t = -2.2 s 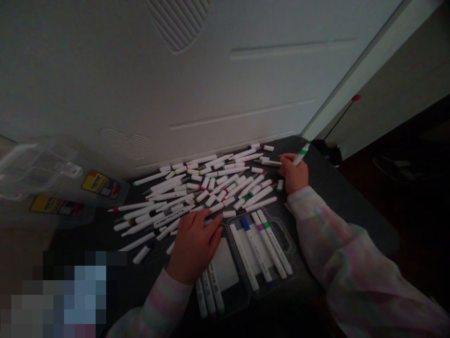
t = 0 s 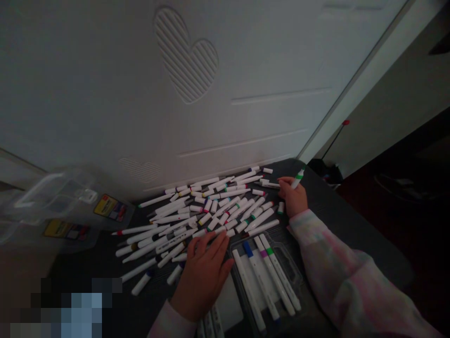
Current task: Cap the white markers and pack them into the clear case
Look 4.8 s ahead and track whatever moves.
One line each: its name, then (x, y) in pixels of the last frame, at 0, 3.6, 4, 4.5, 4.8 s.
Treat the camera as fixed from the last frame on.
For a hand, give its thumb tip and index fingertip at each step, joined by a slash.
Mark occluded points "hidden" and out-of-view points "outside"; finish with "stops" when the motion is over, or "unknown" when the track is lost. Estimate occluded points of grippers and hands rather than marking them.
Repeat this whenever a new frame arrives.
left hand: (231, 258)/(231, 239) (216, 255)/(216, 258) (213, 253)/(215, 258) (213, 252)/(215, 255) (212, 251)/(215, 254)

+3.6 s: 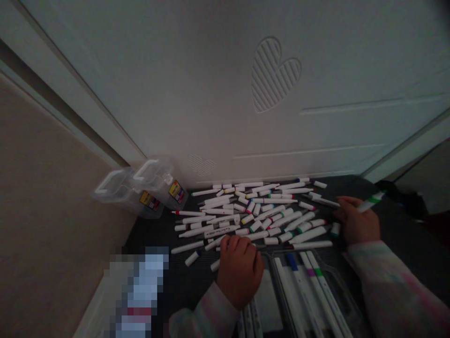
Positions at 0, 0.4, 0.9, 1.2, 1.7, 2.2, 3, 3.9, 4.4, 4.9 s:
left hand: (258, 254)/(258, 257) (256, 252)/(257, 257) (256, 250)/(257, 254) (256, 249)/(257, 253) (255, 249)/(256, 252) (255, 250)/(256, 250) (256, 250)/(257, 250) (254, 251)/(257, 248) (211, 268)/(210, 251) (212, 264)/(214, 258)

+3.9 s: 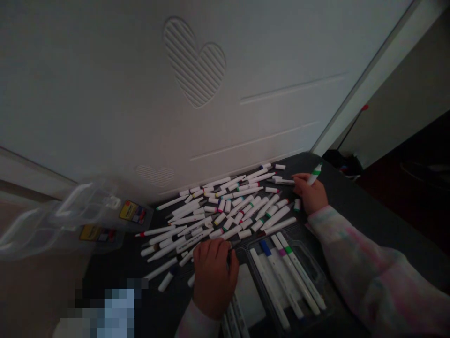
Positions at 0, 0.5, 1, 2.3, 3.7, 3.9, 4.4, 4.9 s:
white cap with dark blue end: (166, 281) hidden hidden (197, 266) (167, 250) (167, 250) (165, 255) (176, 255)
left hand: (230, 252)/(233, 248) (186, 290)/(184, 270) (189, 283)/(191, 274) (199, 270)/(197, 264) (166, 252)/(172, 241) (166, 252)/(169, 240) (165, 250)/(165, 251) (177, 262)/(174, 250)

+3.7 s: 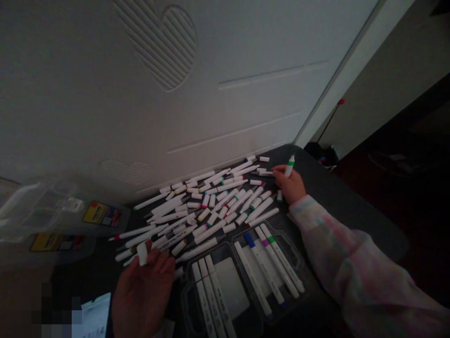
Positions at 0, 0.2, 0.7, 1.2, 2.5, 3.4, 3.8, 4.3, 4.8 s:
white cap with dark blue end: (142, 253) (142, 253) (139, 259) (156, 256) (152, 266) (162, 265) (164, 273) stops
left hand: (141, 255)/(148, 243) (140, 255)/(146, 242) (139, 254)/(140, 254) (158, 264)/(155, 251) (158, 267)/(156, 256) (159, 270)/(166, 258) (152, 270)/(160, 258) (140, 272)/(150, 274) (153, 267)/(163, 250)

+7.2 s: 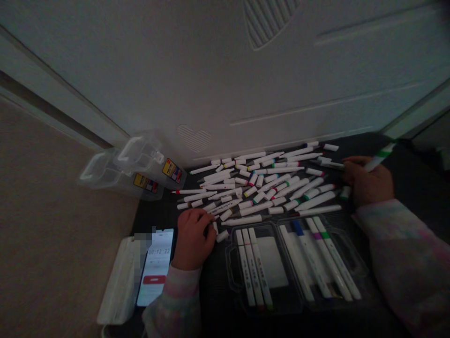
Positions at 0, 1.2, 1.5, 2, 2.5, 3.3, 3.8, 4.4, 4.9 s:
white cap with olive-yellow end: (226, 215) (226, 213) (219, 214) (212, 217) (226, 216) stops
left hand: (208, 226)/(214, 222) (229, 227)/(230, 221) (218, 222)/(216, 219) (215, 222)/(212, 212) (224, 222)/(227, 211) (163, 219)/(204, 198) (231, 205)/(223, 175) (239, 177)/(240, 178) (230, 177)/(234, 180)

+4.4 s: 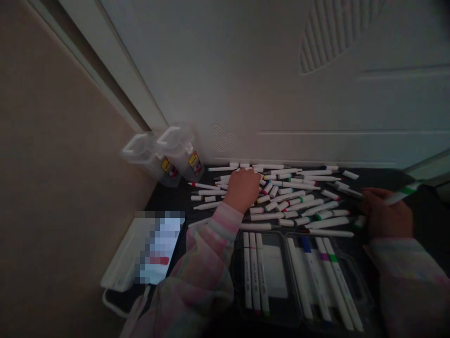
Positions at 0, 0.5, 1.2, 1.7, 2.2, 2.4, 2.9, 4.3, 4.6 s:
white marker cap: hidden hidden hidden hidden (237, 177) (232, 177) (245, 182) hidden hidden
left hand: (255, 182)/(256, 184) (246, 181)/(249, 184) (267, 193)/(265, 196) (266, 197)/(263, 199) (244, 179)/(241, 176) (240, 178)/(238, 175) (248, 186)/(246, 182) (236, 176)/(238, 174) (238, 175)/(237, 177)

